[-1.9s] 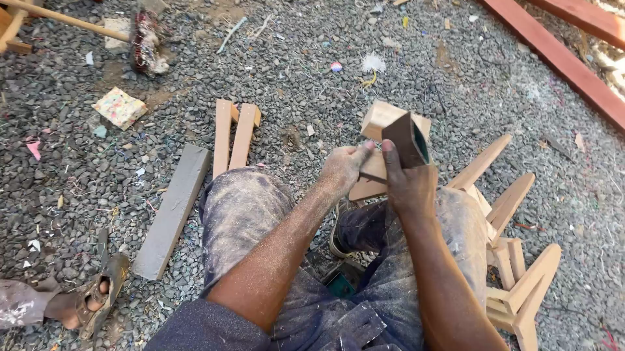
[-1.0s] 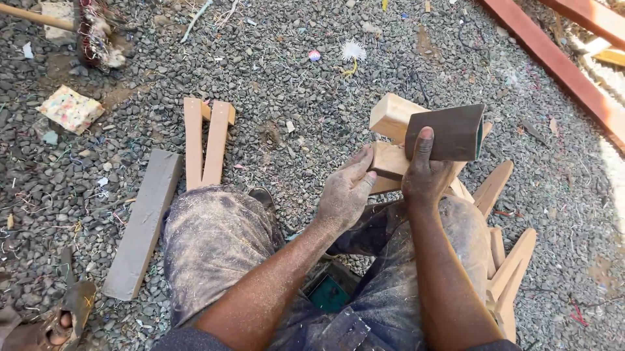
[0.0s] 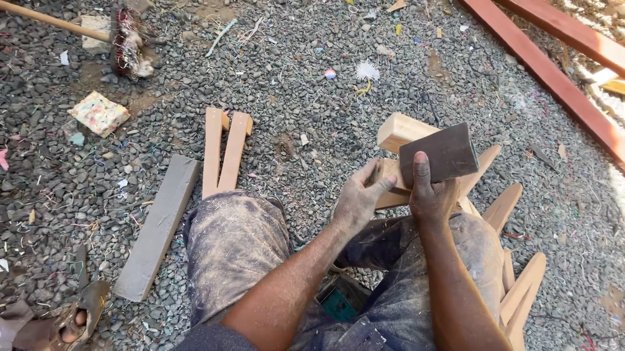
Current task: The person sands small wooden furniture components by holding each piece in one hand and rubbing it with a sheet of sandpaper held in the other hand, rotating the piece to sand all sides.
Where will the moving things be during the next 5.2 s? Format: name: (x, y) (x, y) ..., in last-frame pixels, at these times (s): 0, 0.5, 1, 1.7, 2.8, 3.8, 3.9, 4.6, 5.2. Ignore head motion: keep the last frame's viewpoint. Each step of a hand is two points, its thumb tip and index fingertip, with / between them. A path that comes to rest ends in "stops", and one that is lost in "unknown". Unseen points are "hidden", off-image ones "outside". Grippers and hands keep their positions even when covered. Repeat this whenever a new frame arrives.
dark folded sandpaper: (439, 154) (410, 158) (345, 142) (371, 170) (374, 177) (370, 175) (372, 174) (359, 185) (370, 219)
V-shaped wooden furniture leg with two blocks: (402, 164) (392, 164) (387, 171) (395, 166) (398, 174) (395, 172) (394, 172) (394, 170) (401, 166)
left hand: (394, 178)/(375, 160) (391, 170)/(378, 136) (353, 144)/(348, 139) (362, 186)/(379, 164) (363, 198)/(383, 171) (348, 193)/(375, 170) (349, 192)/(377, 169) (366, 174)/(366, 181) (377, 184)/(383, 211)
right hand: (416, 159)/(427, 155) (384, 172)/(402, 167) (390, 166)/(386, 170) (403, 157)/(404, 166) (410, 162)/(413, 170) (404, 163)/(407, 174) stops

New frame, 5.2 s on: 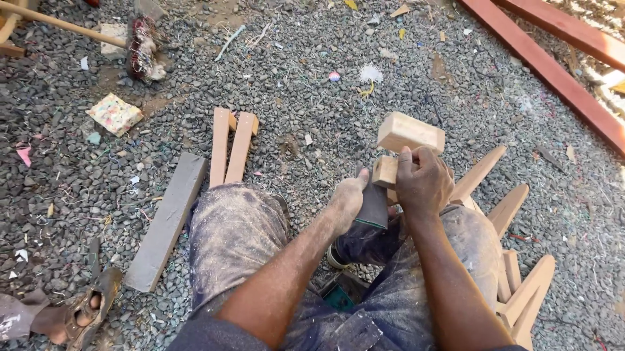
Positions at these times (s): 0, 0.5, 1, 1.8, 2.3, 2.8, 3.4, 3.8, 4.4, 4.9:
dark folded sandpaper: (372, 205) (367, 181) (373, 203) (373, 205) (349, 168) (379, 201) (347, 163) (346, 162) (373, 201) (370, 199)
V-shaped wooden furniture leg with two blocks: (402, 155) (401, 159) (403, 157) (400, 156) (376, 171) (396, 152) (378, 172) (378, 172) (399, 152) (393, 153)
left hand: (378, 170)/(384, 197) (362, 157)/(366, 176) (373, 172)/(379, 195) (376, 172)/(381, 196) (337, 143)/(345, 157) (364, 171)/(379, 184) (343, 148)/(346, 159) (342, 147)/(343, 156) (375, 173)/(383, 193) (367, 172)/(373, 190)
right hand: (406, 150)/(411, 164) (402, 156)/(410, 170) (406, 154)/(414, 167) (403, 155)/(413, 167) (379, 173)/(395, 183) (403, 151)/(412, 164) (387, 172)/(401, 185) (384, 171)/(397, 183) (408, 150)/(411, 163) (399, 151)/(406, 165)

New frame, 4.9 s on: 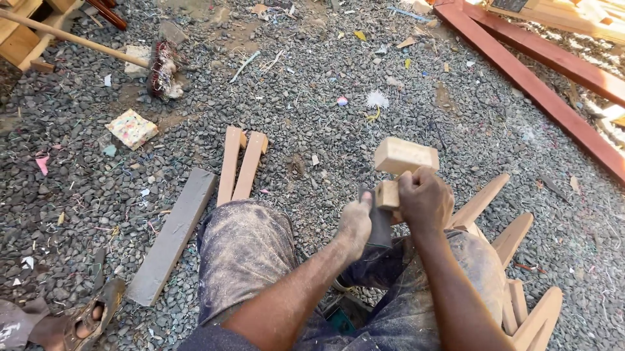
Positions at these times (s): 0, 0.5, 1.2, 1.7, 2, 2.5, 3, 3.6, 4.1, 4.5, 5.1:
dark folded sandpaper: (378, 220) (355, 193) (380, 231) (359, 203) (375, 226) (344, 184) (343, 186) (371, 220) (368, 210) (354, 189) (356, 200)
V-shaped wooden furniture leg with two blocks: (400, 177) (389, 195) (396, 177) (382, 181) (394, 176) (379, 195) (378, 197) (396, 180) (398, 189) (382, 201) (383, 197)
left hand: (376, 194)/(381, 212) (352, 170)/(360, 184) (375, 201)/(378, 213) (359, 181)/(362, 190) (370, 197)/(373, 210) (335, 164)/(340, 173) (345, 169)/(343, 174) (364, 196)/(372, 208) (360, 187)/(366, 197) (350, 164)/(354, 174) (356, 175)/(357, 178)
right hand: (407, 176)/(413, 190) (394, 196)/(403, 209) (400, 177)/(408, 190) (383, 179)/(393, 194) (395, 174)/(403, 189) (379, 194)/(396, 207) (365, 191)/(392, 162) (383, 165)/(411, 150) (393, 181)/(416, 163) (376, 194)/(401, 169) (372, 192)/(396, 166)

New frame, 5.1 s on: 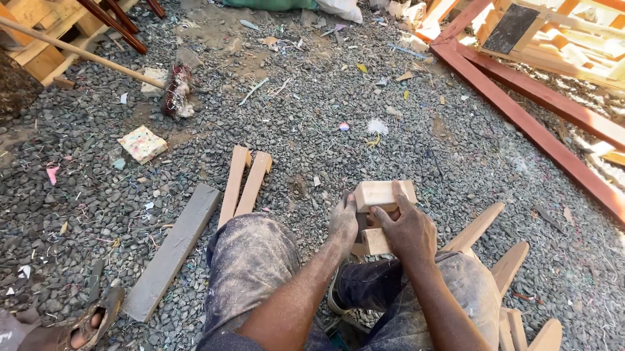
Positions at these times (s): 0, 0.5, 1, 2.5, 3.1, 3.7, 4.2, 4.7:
dark folded sandpaper: (357, 220) (367, 228) (370, 229) (358, 220) (375, 247) (358, 210) (378, 237) (378, 240)
V-shaped wooden furniture leg with two blocks: (383, 216) (392, 210) (397, 213) (381, 220) (388, 206) (387, 220) (397, 203) (398, 207)
left hand: (357, 195)/(358, 199) (355, 203)/(364, 210) (366, 202)/(370, 214) (349, 190)/(352, 200) (368, 210)/(379, 223) (338, 182)/(351, 192) (358, 207)/(376, 220) (361, 209)/(378, 222)
right hand: (373, 211)/(395, 187) (385, 201)/(408, 185) (395, 206)/(415, 188) (372, 210)/(390, 187) (380, 196)/(396, 177) (383, 211)/(399, 189) (396, 192)/(413, 179) (398, 196)/(415, 184)

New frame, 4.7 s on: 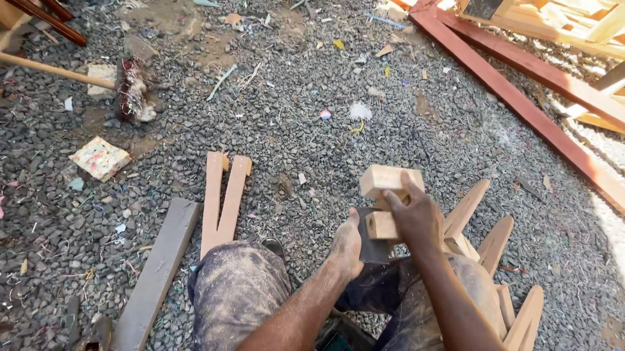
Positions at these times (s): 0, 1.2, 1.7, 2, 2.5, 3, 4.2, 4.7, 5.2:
dark folded sandpaper: (370, 239) (373, 243) (382, 256) (381, 255) (356, 235) (388, 261) (366, 231) (368, 241) (385, 263)
V-shaped wooden furniture leg with two blocks: (389, 203) (386, 193) (390, 201) (396, 203) (399, 206) (397, 207) (408, 204) (404, 207) (396, 209)
left hand: (350, 208)/(368, 218) (354, 202)/(381, 207) (360, 217)/(382, 224) (354, 222)/(377, 228) (320, 222)/(352, 221) (351, 222)/(386, 223) (346, 206)/(364, 215) (341, 217)/(361, 227) (332, 217)/(384, 233)
right hand: (388, 192)/(405, 176) (383, 185)/(403, 167) (386, 191)/(401, 176) (392, 191)/(409, 173) (399, 196)/(417, 178) (395, 195)/(412, 178) (410, 190)/(426, 179) (405, 193)/(423, 179) (393, 197)/(410, 180)

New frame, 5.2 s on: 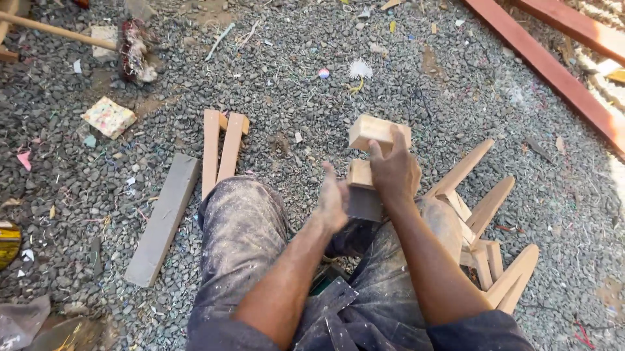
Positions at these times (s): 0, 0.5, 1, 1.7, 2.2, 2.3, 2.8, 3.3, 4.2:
dark folded sandpaper: (363, 203) (344, 184) (369, 206) (361, 200) (351, 183) (374, 207) (365, 204) (344, 182) (315, 163)
V-shaped wooden furniture leg with two blocks: (376, 155) (380, 156) (376, 156) (375, 154) (382, 155) (378, 158) (372, 158) (382, 157) (387, 165)
left hand: (316, 161)/(364, 177) (299, 155)/(339, 168) (325, 164)/(363, 178) (315, 151)/(359, 171) (307, 148)/(351, 165) (339, 155)/(367, 170) (314, 162)/(357, 177) (299, 144)/(334, 166) (308, 138)/(309, 147)
right hand: (373, 143)/(391, 129) (378, 143)/(396, 127) (370, 143)/(390, 127) (374, 141)/(392, 126) (378, 139)/(396, 130) (374, 146)/(391, 131) (368, 146)/(385, 129) (379, 144)/(395, 129) (392, 149)/(403, 135)

